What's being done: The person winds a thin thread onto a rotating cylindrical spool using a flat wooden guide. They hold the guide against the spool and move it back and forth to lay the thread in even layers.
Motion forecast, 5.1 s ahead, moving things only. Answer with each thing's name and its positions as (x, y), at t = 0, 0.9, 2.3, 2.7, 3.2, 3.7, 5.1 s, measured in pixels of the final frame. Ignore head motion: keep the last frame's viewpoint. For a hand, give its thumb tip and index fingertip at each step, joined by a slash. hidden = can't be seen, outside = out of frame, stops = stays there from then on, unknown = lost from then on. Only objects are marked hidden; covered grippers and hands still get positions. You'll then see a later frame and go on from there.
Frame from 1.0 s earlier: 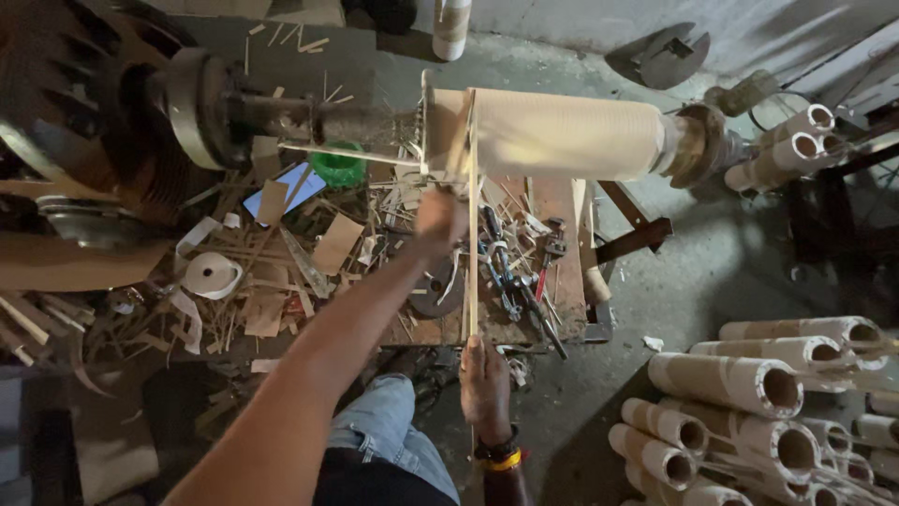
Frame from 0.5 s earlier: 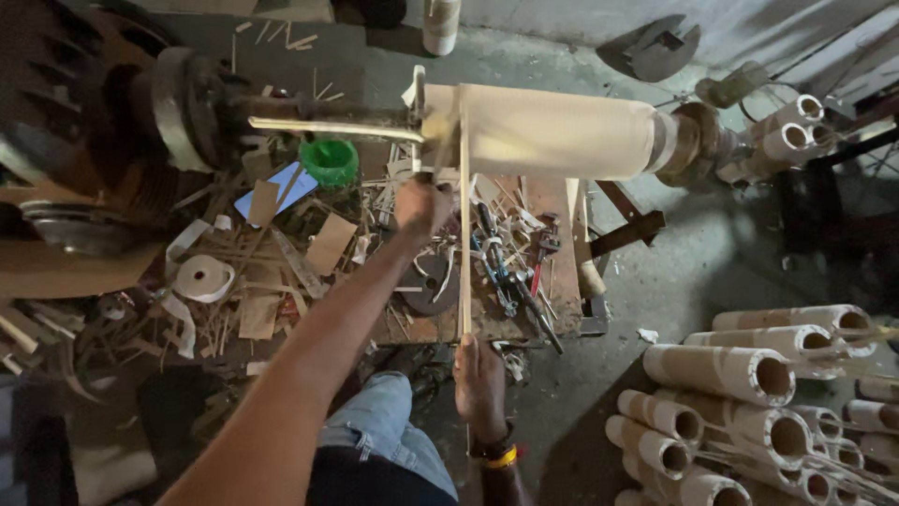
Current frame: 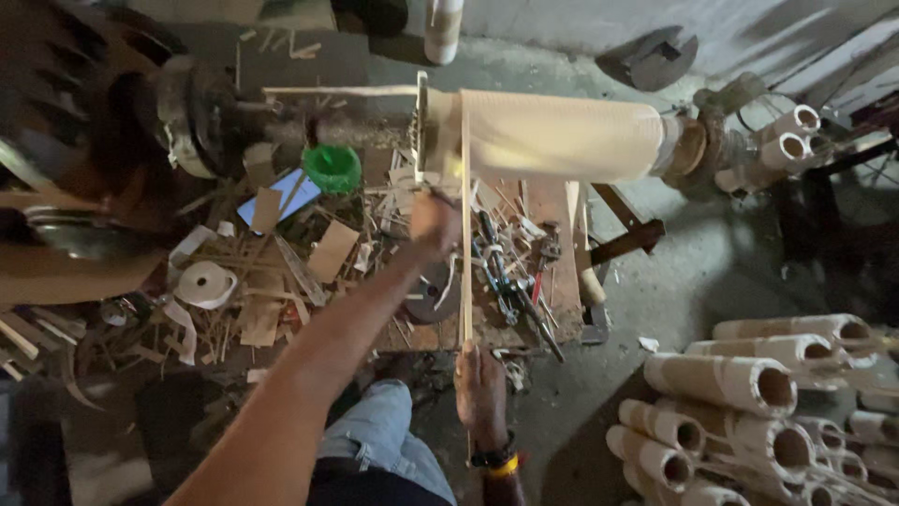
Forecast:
flat cream strip: (466, 259) (463, 256) (458, 255) (458, 256) (456, 257) (452, 256) (449, 251)
dark metal blade tool: (441, 183) (437, 167) (425, 182) (432, 174) (429, 160) (428, 165) (431, 158)
left hand: (450, 199)/(452, 211) (456, 207)/(453, 217) (438, 200)/(441, 214) (449, 216)/(443, 229) (441, 209)/(436, 220) (440, 208)/(430, 210) (422, 201)/(426, 216)
right hand: (473, 343)/(462, 367) (469, 350)/(463, 357) (463, 336)/(450, 360) (450, 347)/(448, 346) (456, 347)/(449, 353) (457, 341)/(443, 365) (454, 330)/(440, 354)

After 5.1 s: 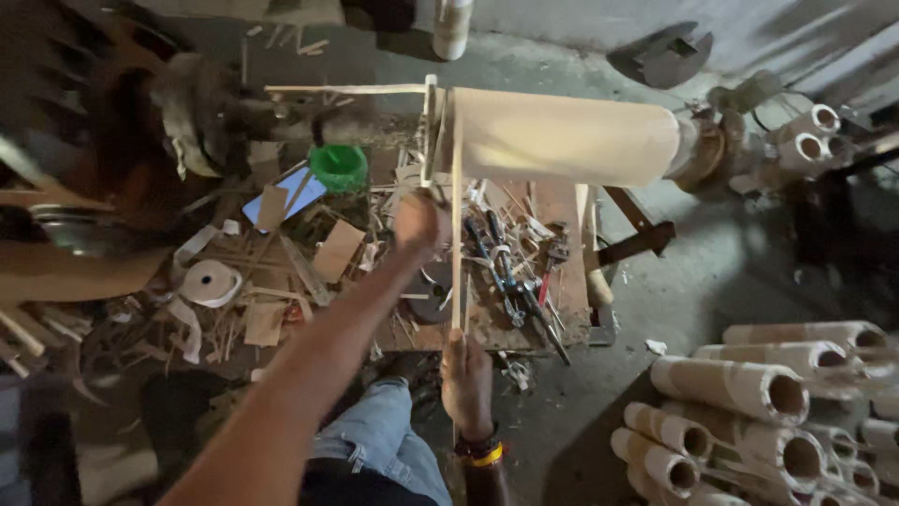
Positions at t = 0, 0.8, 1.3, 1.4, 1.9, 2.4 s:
flat cream strip: (457, 253) (454, 253) (455, 248) (458, 247) (488, 238) (510, 230)
dark metal blade tool: (440, 157) (444, 169) (447, 166) (450, 166) (369, 282) (303, 286)
left hand: (430, 201)/(433, 215) (433, 200)/(433, 210) (437, 197)/(435, 208) (437, 194)/(436, 205) (364, 307)/(349, 318) (287, 306)/(262, 299)
right hand: (461, 332)/(446, 356) (455, 335)/(444, 351) (457, 326)/(450, 358) (461, 323)/(452, 350) (508, 333)/(493, 321) (507, 329)/(503, 356)

